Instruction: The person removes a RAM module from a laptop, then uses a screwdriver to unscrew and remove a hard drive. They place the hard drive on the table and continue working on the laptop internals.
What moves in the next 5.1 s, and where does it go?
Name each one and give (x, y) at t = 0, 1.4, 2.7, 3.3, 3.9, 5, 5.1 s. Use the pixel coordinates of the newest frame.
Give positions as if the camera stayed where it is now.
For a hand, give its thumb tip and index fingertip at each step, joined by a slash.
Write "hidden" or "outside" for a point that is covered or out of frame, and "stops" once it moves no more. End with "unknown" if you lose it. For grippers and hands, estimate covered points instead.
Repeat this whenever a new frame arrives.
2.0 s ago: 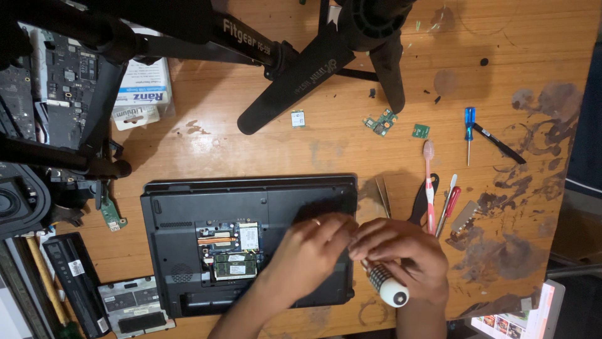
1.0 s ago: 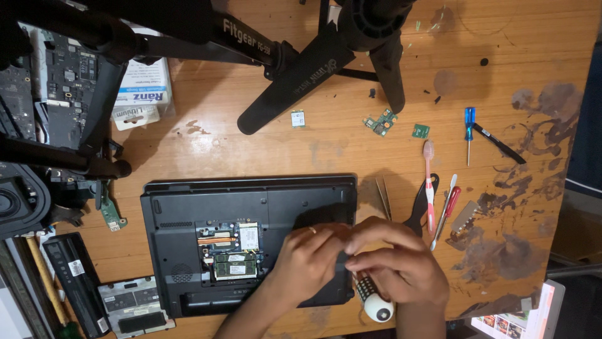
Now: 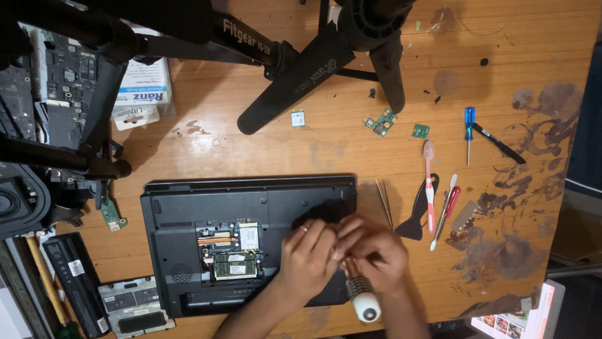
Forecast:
red and white screwdriver: (354, 275) (375, 272) (369, 273) (369, 269) (371, 282) (371, 277) (364, 279)
left hand: (336, 238)/(331, 242) (326, 239)/(321, 213) (341, 232)/(333, 236) (341, 234)/(336, 233) (335, 238)/(350, 238) (340, 240)/(341, 237) (344, 237)/(337, 240)
right hand: (339, 264)/(350, 255) (356, 265)/(352, 249) (350, 275)/(355, 252) (345, 266)/(351, 249) (354, 299)/(375, 272) (362, 269)/(349, 253) (354, 270)/(348, 249)

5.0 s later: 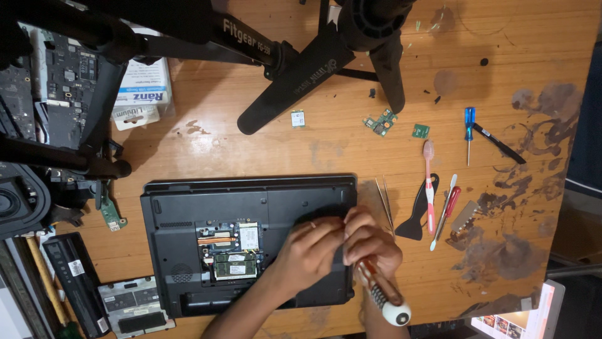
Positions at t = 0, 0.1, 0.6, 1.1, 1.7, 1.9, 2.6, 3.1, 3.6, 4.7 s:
red and white screwdriver: (371, 277) (364, 279) (363, 269) (361, 269) (372, 283) (378, 266) (352, 273) (362, 281) (456, 229) (404, 177)
left hand: (340, 240)/(340, 237) (344, 237)/(337, 240) (343, 234)/(343, 233) (341, 236)/(340, 231) (346, 238)/(338, 233) (343, 239)/(346, 231) (342, 240)/(332, 238) (347, 241)/(344, 234) (327, 211)/(327, 196) (332, 199)/(328, 186)
right hand: (362, 269)/(349, 253) (354, 270)/(348, 249) (345, 272)/(349, 251) (347, 260)/(348, 247) (350, 262)/(353, 250) (365, 258)/(359, 247) (345, 259)/(354, 244) (340, 258)/(345, 245) (428, 221)/(433, 218) (460, 208)/(464, 204)

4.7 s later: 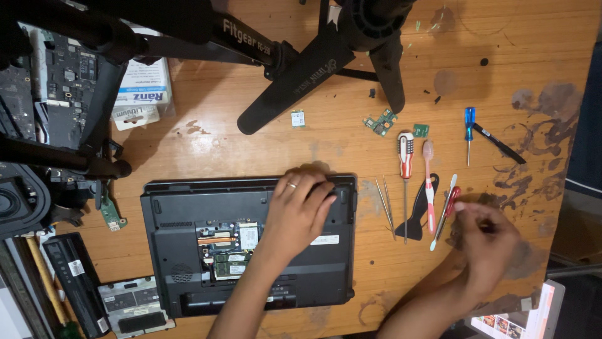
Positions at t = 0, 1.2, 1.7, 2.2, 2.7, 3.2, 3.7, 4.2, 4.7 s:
metal spudger: (444, 212) (490, 240) (405, 215) (383, 233) (366, 241) (385, 206) (397, 195) (391, 189) (380, 226)
left hand: (333, 199)/(328, 186) (319, 198)/(326, 185) (274, 180)/(281, 175) (249, 175)/(256, 173) (178, 188)/(195, 184) (156, 189)/(180, 186) (172, 189)/(199, 188) (317, 204)/(321, 183) (320, 208)/(338, 180)
right hand: (461, 207)/(465, 204) (499, 236)/(507, 232) (373, 209)/(372, 207) (359, 213)/(356, 210) (357, 216)/(348, 215) (370, 204)/(361, 201) (371, 194)/(365, 195) (370, 191)/(365, 192) (367, 209)/(360, 202)

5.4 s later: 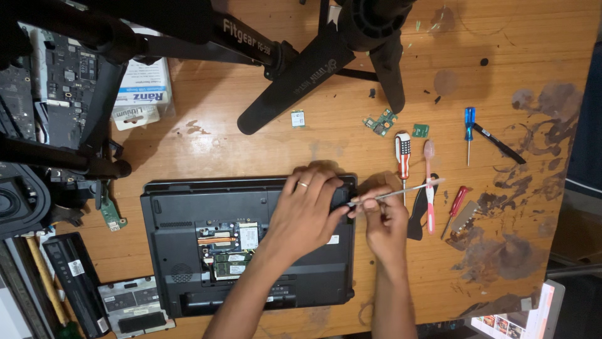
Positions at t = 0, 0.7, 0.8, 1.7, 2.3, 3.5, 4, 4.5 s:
metal spudger: (395, 193) (386, 189) (387, 189) (384, 195) (375, 196) (371, 184) stops
black hard drive bay cover: (339, 200) (337, 202) (337, 202) (282, 200) (232, 215) (83, 294) (107, 289) (131, 285)
left hand: (345, 210)/(335, 181) (349, 220)/(337, 184) (347, 218)/(336, 183) (345, 220)/(340, 198) (192, 212)/(222, 194) outside/(89, 327) unknown
right hand: (365, 196)/(362, 199) (366, 198)/(361, 203) (366, 198)/(361, 203) (364, 206)/(358, 209) (369, 199)/(362, 202) (325, 205)/(343, 207) (323, 208)/(337, 199) (322, 203)/(338, 215)

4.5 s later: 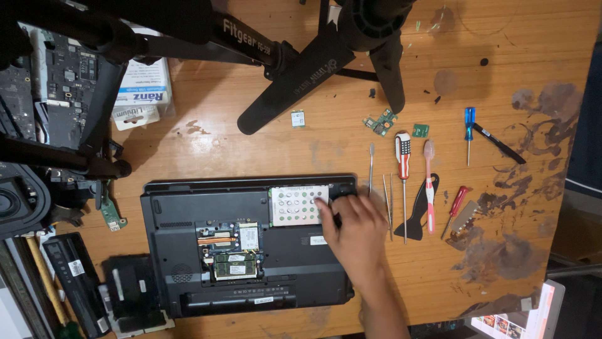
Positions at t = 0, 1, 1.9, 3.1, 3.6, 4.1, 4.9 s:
laptop hard drive: (300, 205) (301, 205) (302, 205) (296, 222) (297, 222) (298, 224) (288, 217)
left hand: (185, 303)/(153, 298) (268, 215)/(251, 179) (267, 214)/(255, 184) (256, 228)/(263, 205) (273, 234)/(268, 210) (277, 237)/(267, 207) (264, 237)/(252, 221)
right hand: (321, 202)/(337, 214) (328, 199)/(329, 204) (328, 201)/(337, 209) (308, 278)/(321, 251) (290, 266)/(322, 205) (316, 258)/(323, 222) (319, 235)/(327, 196)

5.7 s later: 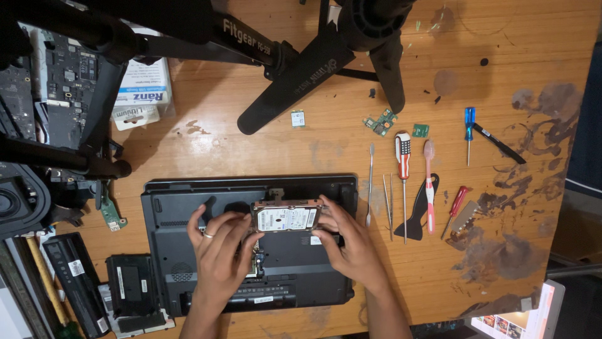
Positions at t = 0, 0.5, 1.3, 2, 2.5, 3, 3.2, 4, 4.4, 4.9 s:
laptop hard drive: (286, 218) (286, 218) (286, 218) (284, 216) (284, 217) (284, 217) (284, 216) (279, 215) (276, 213) (276, 226)
left hand: (261, 236)/(251, 221) (261, 234)/(251, 223) (260, 234)/(250, 222) (258, 233)/(249, 218) (257, 234)/(248, 217) (257, 233)/(248, 217) (257, 232)/(249, 216) (248, 234)/(242, 215) (245, 229)/(239, 210) (248, 244)/(242, 233)
right hand: (317, 234)/(323, 197) (314, 232)/(320, 199) (313, 232)/(320, 199) (313, 233)/(320, 198) (312, 233)/(319, 198) (314, 232)/(321, 198) (314, 231)/(321, 197) (307, 242)/(318, 202) (303, 247)/(315, 205) (311, 235)/(311, 221)

